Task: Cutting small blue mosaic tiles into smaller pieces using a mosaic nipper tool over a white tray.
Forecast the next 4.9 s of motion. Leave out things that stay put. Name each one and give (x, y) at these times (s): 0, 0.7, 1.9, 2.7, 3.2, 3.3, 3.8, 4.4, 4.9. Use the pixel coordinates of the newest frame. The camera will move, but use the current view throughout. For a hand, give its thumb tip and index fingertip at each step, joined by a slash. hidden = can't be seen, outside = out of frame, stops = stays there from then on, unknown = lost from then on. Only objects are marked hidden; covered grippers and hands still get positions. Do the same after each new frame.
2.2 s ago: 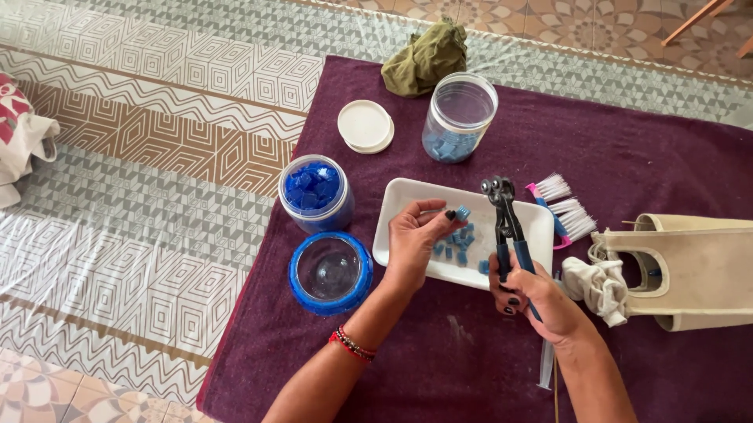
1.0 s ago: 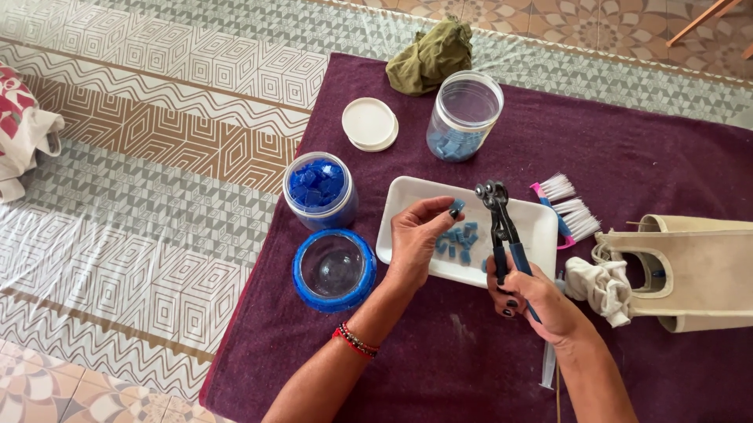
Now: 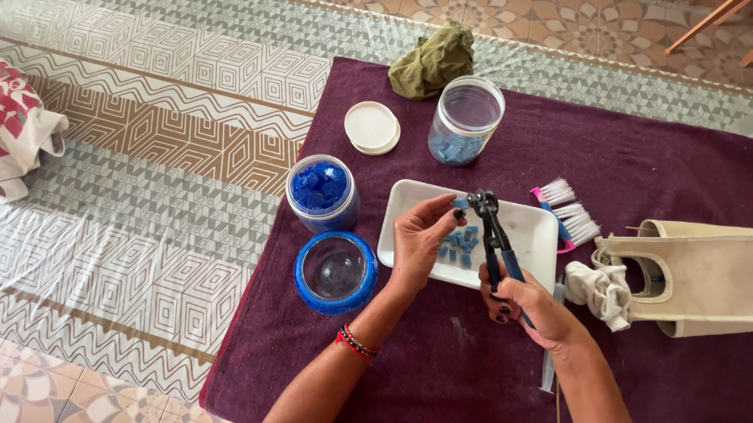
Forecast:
mosaic nipper with blue and black handles: (494, 236) (486, 244) (472, 249) (480, 245) (517, 231) (523, 229) (561, 219) (562, 216) (549, 222)
small light blue mosaic tile: (461, 203) (463, 206) (447, 209) (446, 222) (443, 220) (441, 218) hidden hidden hidden
small light blue mosaic tile: (489, 270) (489, 270) (489, 270) (489, 270) (489, 270) (489, 270) (489, 270) (489, 270) (480, 244)
left hand: (459, 213)/(457, 197) (460, 216)/(461, 199) (442, 208)/(457, 195) (435, 201)/(452, 194) (420, 198)/(454, 188) (420, 199)/(450, 186) (441, 218)/(445, 179) (485, 256)/(494, 235) (490, 254)/(495, 244)
right hand: (497, 289)/(478, 278) (489, 293)/(472, 287) (470, 297)/(463, 296) (483, 292)/(472, 291) (526, 286)/(503, 281) (523, 286)/(502, 276) (530, 272)/(524, 250) (530, 265)/(534, 246) (524, 272)/(523, 252)

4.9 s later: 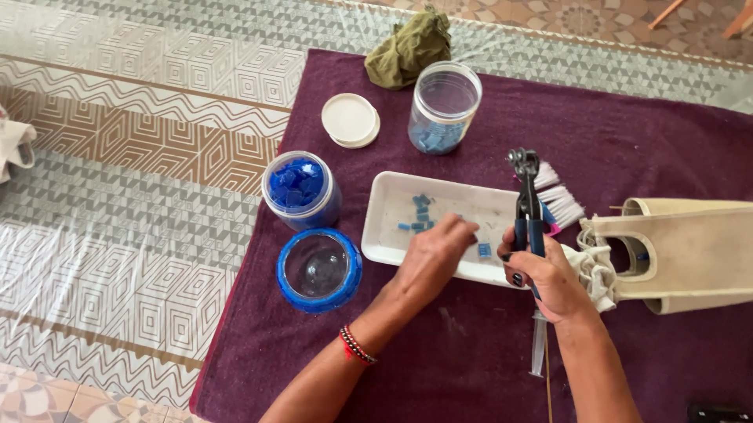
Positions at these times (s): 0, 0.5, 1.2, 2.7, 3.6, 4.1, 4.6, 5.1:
mosaic nipper with blue and black handles: (528, 206) (505, 210) (495, 214) (477, 224) (468, 234) stops
small light blue mosaic tile: (461, 233) (448, 206) (444, 202) (436, 193) stops
left hand: (472, 242)/(477, 231) (451, 212)/(447, 199) (447, 212)/(429, 179) (439, 203)/(433, 187) (439, 207)/(435, 194) (439, 206)/(435, 194) (442, 209)/(441, 183) (439, 209)/(440, 186)
right hand: (506, 258)/(505, 238) (491, 262)/(482, 248) (489, 270)/(475, 255) (481, 278)/(464, 269) (474, 288)/(457, 280) (473, 285)/(465, 282) stops

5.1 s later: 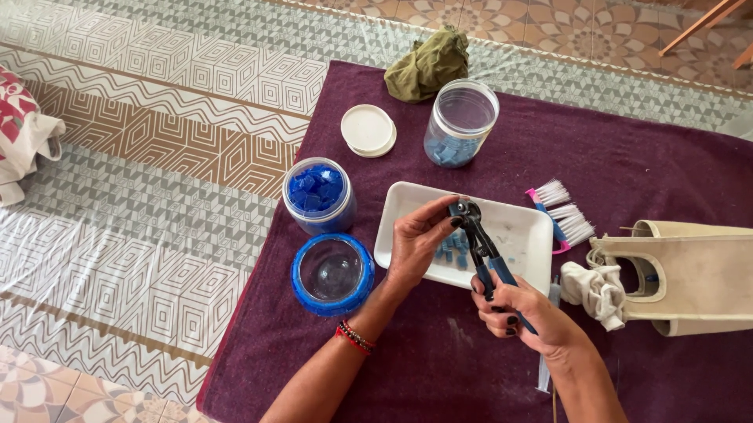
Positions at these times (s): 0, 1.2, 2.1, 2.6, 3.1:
mosaic nipper with blue and black handles: (481, 244) (481, 245) (483, 245) (483, 244) (510, 234)
left hand: (456, 220)/(458, 198) (455, 222)/(456, 199) (457, 223)/(456, 201) (452, 211)/(454, 193) (439, 217)/(451, 200)
right hand: (485, 300)/(477, 293) (485, 301)/(479, 295) (484, 301)/(484, 295) (490, 298)/(477, 290) (516, 292)/(492, 280)

